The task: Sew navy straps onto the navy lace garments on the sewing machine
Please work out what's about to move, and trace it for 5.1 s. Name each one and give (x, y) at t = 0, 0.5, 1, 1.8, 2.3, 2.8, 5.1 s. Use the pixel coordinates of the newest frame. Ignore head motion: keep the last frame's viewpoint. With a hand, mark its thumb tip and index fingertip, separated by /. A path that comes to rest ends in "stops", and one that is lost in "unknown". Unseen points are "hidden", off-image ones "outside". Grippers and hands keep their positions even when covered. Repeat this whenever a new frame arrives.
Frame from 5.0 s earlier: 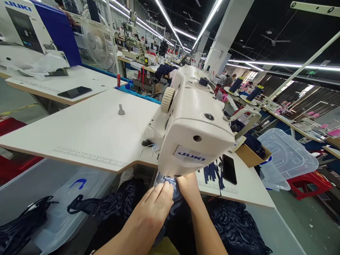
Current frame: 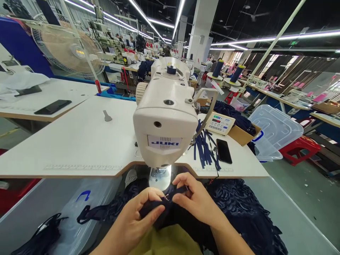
navy lace garment: (162, 211) (162, 210) (163, 212) (162, 201) (168, 193) (168, 194) (183, 212)
navy strap with slider: (173, 191) (176, 185) (182, 197) (168, 173) (167, 172) hidden hidden
left hand: (163, 204)/(160, 208) (166, 200)/(164, 200) (163, 203)/(167, 198) (155, 202)/(165, 191) (159, 193)/(168, 183) (163, 187)/(167, 175) (147, 214)/(154, 196)
right hand: (173, 192)/(172, 186) (171, 199)/(168, 195) (173, 197)/(173, 202) (167, 180)/(165, 176) (171, 168)/(171, 170) unknown

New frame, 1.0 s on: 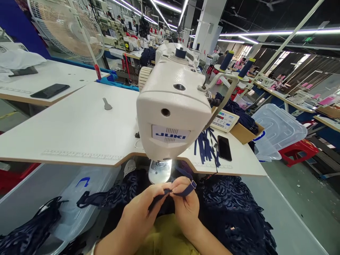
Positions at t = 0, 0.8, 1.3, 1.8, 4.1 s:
navy lace garment: (162, 205) (161, 194) (167, 186) (167, 187) (180, 205)
navy strap with slider: (182, 191) (168, 167) (168, 166) hidden hidden
left hand: (163, 196)/(166, 191) (154, 194)/(164, 184) (158, 186)/(168, 176) (162, 180)/(167, 168) (144, 205)/(152, 188)
right hand: (173, 190)/(172, 196) (167, 173)/(165, 170) (171, 161)/(171, 163) unknown

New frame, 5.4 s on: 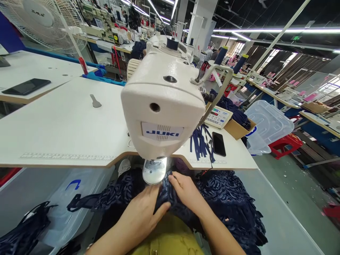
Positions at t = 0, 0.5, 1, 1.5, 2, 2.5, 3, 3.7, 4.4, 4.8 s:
navy lace garment: (170, 198) (151, 194) (163, 187) (163, 185) (164, 183) (163, 184) (166, 183) (163, 192) stops
left hand: (163, 203)/(165, 190) (144, 180)/(149, 172) (148, 182)/(162, 173) (145, 180)/(159, 169) (145, 180)/(158, 168) (146, 179)/(156, 168) (155, 180)/(159, 168) (149, 188)/(161, 173) (152, 186)/(160, 171) (152, 185)/(159, 171)
right hand: (168, 181)/(169, 190) (160, 178)/(155, 172) (168, 164)/(167, 160) (168, 159)/(168, 161) (169, 160)/(170, 161) (167, 160)/(167, 162) (168, 159)/(170, 162) (167, 160)/(168, 160) stops

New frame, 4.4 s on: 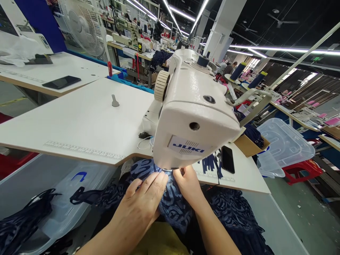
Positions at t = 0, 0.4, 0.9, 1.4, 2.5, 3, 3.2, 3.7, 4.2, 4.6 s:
navy lace garment: (171, 200) (170, 200) (170, 200) (170, 199) (162, 216) (156, 214) (153, 213) (147, 211) (151, 211) (154, 215)
short navy strap: hidden hidden hidden hidden (205, 141) (200, 150) (197, 154) (188, 168) (179, 170) (181, 168)
left hand: (160, 194)/(169, 179) (160, 193)/(168, 179) (156, 194)/(167, 178) (159, 193)/(170, 179) (152, 191)/(157, 193) unknown
right hand: (177, 168)/(178, 170) (177, 169)/(175, 169) (177, 168)/(175, 168) (183, 172)/(177, 177) (197, 151)/(200, 148) unknown

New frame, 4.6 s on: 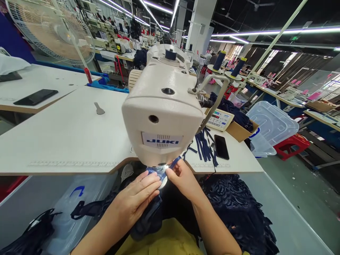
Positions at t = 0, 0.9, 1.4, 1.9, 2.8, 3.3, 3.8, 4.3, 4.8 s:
navy lace garment: (150, 212) (151, 206) (156, 209) (158, 206) (155, 207) (158, 210) (159, 206) (158, 206) (161, 210)
short navy strap: (173, 164) (164, 168) (158, 169) (157, 169) (155, 169) (156, 169) (158, 169) (155, 169) (155, 169)
left hand: (154, 194)/(162, 183) (157, 190)/(164, 181) (160, 183)/(164, 174) (162, 181)/(165, 170) (159, 183)/(161, 172) (161, 185)/(164, 176) (161, 182)/(165, 172) (159, 183)/(165, 172) (158, 188)/(165, 176)
right hand: (167, 171)/(167, 165) (167, 166)/(168, 163) (165, 160)/(162, 159) (164, 156)/(161, 160) (161, 156)/(156, 152) (162, 159)/(157, 158) (163, 156)/(159, 154) (164, 155)/(160, 153) (166, 189)/(168, 194)

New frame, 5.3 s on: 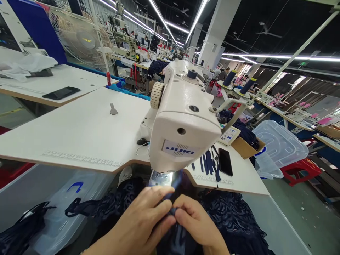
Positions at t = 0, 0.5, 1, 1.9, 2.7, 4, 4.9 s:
navy lace garment: (176, 223) (159, 213) (166, 209) (169, 198) (177, 197) (160, 192) (161, 189)
left hand: (169, 216)/(173, 209) (152, 200)/(150, 195) (162, 198)/(173, 185) (163, 192)/(169, 179) (180, 219)/(170, 182) (151, 198)/(167, 185) (151, 195)/(166, 182)
right hand: (175, 211)/(173, 217) (164, 184)/(165, 185) (173, 179)/(174, 177) (179, 176)/(178, 178) (203, 183)/(207, 191) (173, 177)/(169, 180) (174, 174)/(171, 181)

